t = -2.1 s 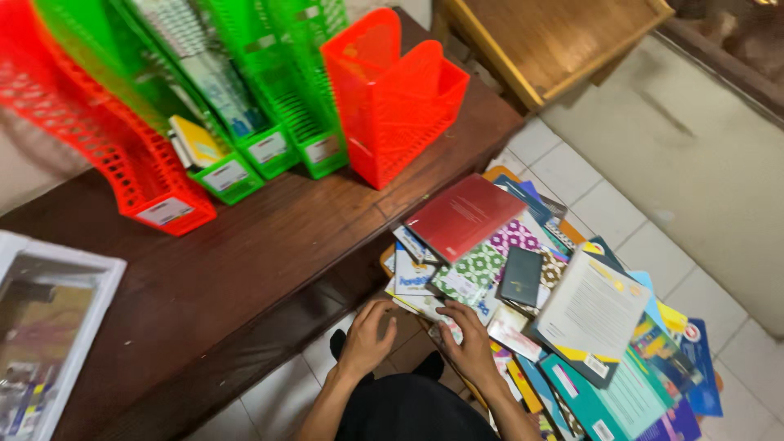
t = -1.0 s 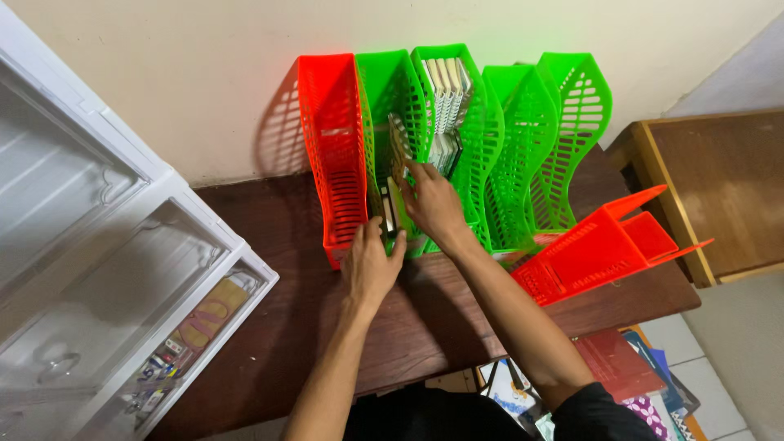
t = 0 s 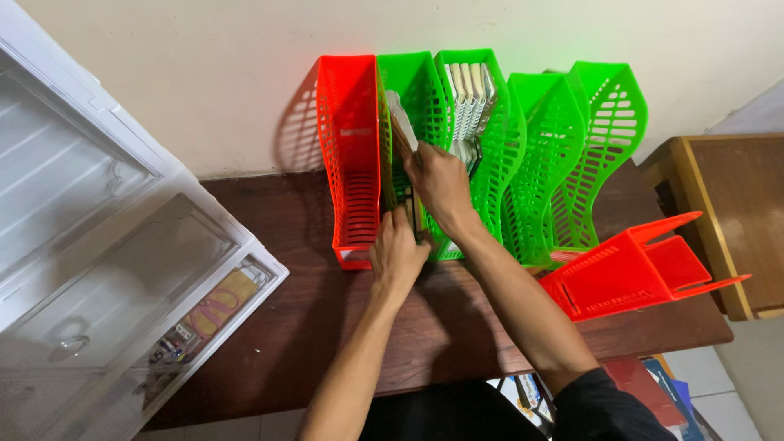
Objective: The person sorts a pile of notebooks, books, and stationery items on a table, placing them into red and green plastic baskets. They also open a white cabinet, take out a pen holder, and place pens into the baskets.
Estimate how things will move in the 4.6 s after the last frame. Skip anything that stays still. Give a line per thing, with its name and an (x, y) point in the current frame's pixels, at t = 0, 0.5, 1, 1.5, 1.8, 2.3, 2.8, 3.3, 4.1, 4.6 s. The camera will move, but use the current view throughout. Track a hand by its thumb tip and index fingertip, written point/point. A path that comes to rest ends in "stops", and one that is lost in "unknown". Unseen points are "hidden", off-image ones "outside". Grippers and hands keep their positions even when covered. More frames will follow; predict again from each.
Doraemon comic with green cover: (402, 129) (492, 194) (538, 382) outside outside outside outside stops
yellow spiral notebook: (416, 213) (428, 205) (431, 262) outside outside outside outside outside outside outside
black notebook with elastic band: (415, 207) (422, 202) (451, 312) (484, 433) outside outside outside outside outside outside
left hand: (426, 240)/(404, 212) (433, 223)/(421, 216) (384, 276)/(371, 248) (452, 401)/(477, 418) (485, 440)/outside outside outside outside outside outside
right hand: (408, 159)/(418, 161) (528, 237)/(539, 228) (624, 393)/(602, 380) outside outside outside outside outside outside outside

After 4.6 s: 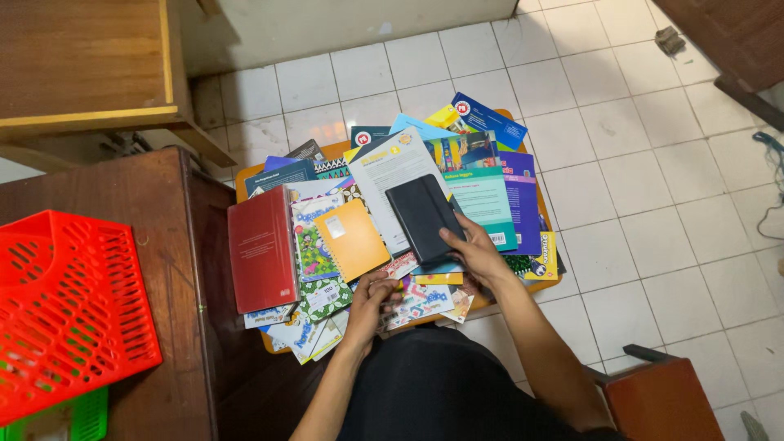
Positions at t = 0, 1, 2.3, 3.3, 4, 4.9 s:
black notebook with elastic band: (425, 219) (384, 221) stops
left hand: (385, 286)/(388, 277) (386, 343)/(378, 326) outside outside outside outside
right hand: (441, 232)/(447, 211) (415, 329)/(404, 319) outside outside outside outside

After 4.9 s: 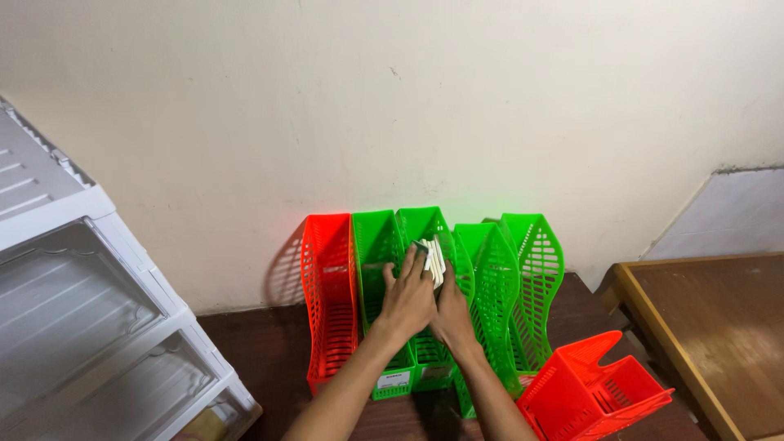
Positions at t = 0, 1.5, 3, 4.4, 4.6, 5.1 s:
left hand: (429, 290)/(427, 274) outside outside outside outside outside
right hand: (422, 292)/(450, 260) outside outside outside outside outside

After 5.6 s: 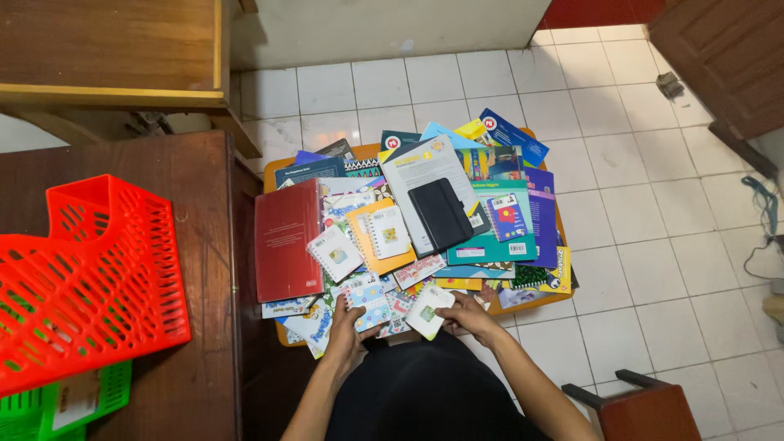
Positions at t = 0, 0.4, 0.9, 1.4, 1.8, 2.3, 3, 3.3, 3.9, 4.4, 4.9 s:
small white spiral notepad: (429, 310) (437, 292) (439, 292) (437, 298) (438, 300) (444, 306) stops
small blue patterned notepad: (366, 300) (380, 299) (412, 284) (416, 282) (424, 276) (421, 283) stops
left hand: (362, 308)/(355, 288) (380, 312)/(372, 293) (403, 292)/(396, 275) (406, 292)/(406, 282) (419, 304)/(415, 278) (412, 307)/(409, 298) (394, 372)/(385, 361) (317, 436)/(305, 426) outside outside outside
right hand: (437, 311)/(436, 299) (439, 304)/(448, 292) (440, 304)/(463, 285) (440, 318)/(449, 290) (441, 320)/(438, 295) (443, 317)/(440, 294) (414, 352)/(409, 346) (338, 398)/(332, 391) outside outside outside

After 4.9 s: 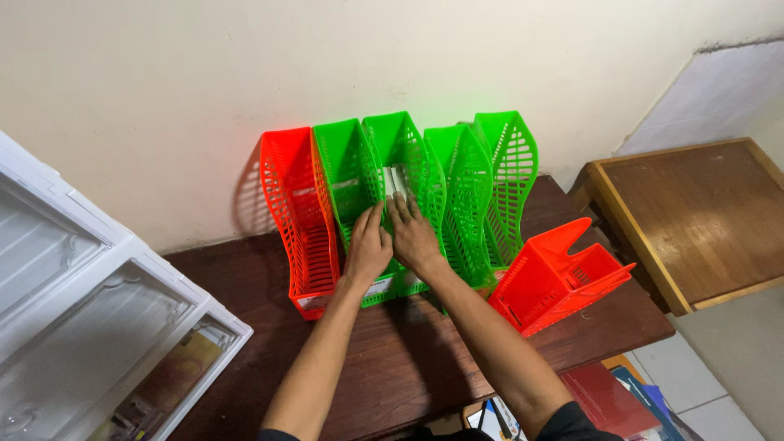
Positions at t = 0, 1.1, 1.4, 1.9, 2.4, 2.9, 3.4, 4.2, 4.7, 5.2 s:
Doraemon comic with orange and blue cover: hidden hidden hidden hidden (428, 273) outside outside outside outside outside
left hand: (383, 229)/(381, 201) (376, 237)/(372, 217) (380, 265)/(377, 246) (390, 330)/(391, 312) (400, 381)/(411, 334) outside outside outside outside outside
right hand: (387, 230)/(391, 196) (390, 241)/(427, 211) (392, 241)/(427, 205) (391, 235)/(424, 201) (456, 304)/(522, 261) outside outside outside outside outside

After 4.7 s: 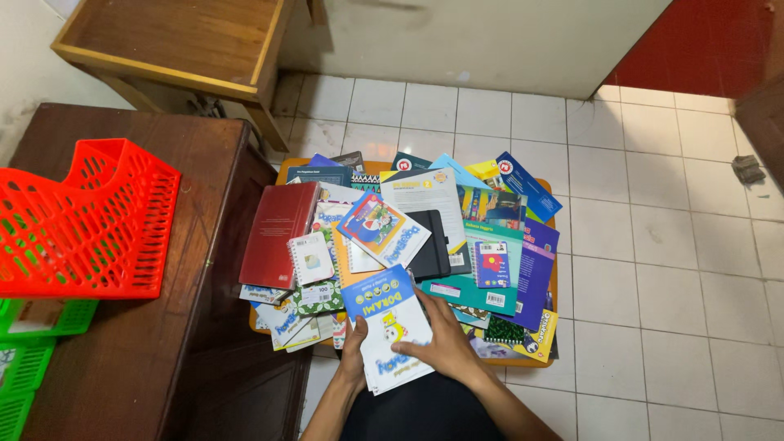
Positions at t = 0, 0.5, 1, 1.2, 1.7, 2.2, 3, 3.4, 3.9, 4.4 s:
blue and white Dorami comic: (390, 328) (357, 254) (318, 256) (327, 232) stops
Doraemon comic with yellow striped cover: hidden (292, 351) (249, 357) (274, 332) (426, 264) (480, 232) (488, 212) stops
Queen's Quality manga with dark cover: hidden hidden hidden hidden (336, 298) (372, 303) (447, 218) (434, 198) stops
blue and white Shizuka comic: hidden hidden hidden hidden hidden hidden (379, 289) (366, 293) (385, 277) (478, 238)
left hand: (358, 319)/(376, 303) (282, 345)/(287, 322) (247, 351)/(255, 326) (279, 330)/(283, 302) (323, 288)/(325, 270) (356, 287)/(357, 271) (368, 275)/(357, 261) (354, 280)/(342, 265) (365, 262)/(366, 246) (350, 248)/(336, 239)
right hand: (397, 345)/(416, 291) (371, 268)/(380, 249) (328, 286)/(343, 264) (299, 353)/(330, 300) (437, 282)/(459, 265) (499, 243)/(522, 234) (456, 226)/(460, 216) (445, 212)/(467, 193) (394, 291)/(420, 253) (483, 250)/(483, 244)

